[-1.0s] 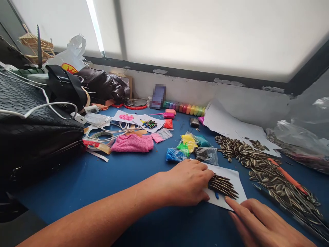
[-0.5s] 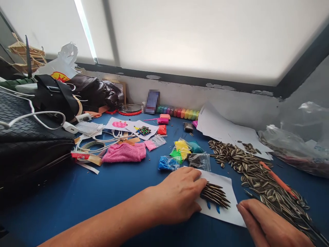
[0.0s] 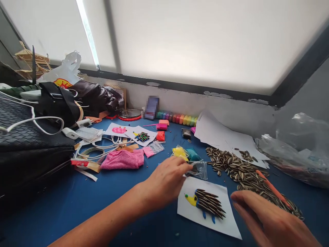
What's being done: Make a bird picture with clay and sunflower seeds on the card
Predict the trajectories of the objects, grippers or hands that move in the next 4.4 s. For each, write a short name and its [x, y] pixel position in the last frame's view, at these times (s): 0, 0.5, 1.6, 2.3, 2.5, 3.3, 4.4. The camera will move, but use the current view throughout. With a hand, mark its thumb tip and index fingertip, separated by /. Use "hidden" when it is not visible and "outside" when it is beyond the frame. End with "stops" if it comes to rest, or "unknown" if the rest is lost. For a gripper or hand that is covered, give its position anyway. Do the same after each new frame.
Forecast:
small clear bag of green clay: [173, 163] [173, 163] [198, 166] [203, 187] [202, 190] [203, 191] [206, 194]
left hand: [182, 179]/[192, 173] [167, 170]/[174, 158] [199, 168]/[194, 173] [207, 177]/[202, 185] [203, 180]/[204, 188] [210, 187]/[205, 193] [209, 180]/[200, 190]

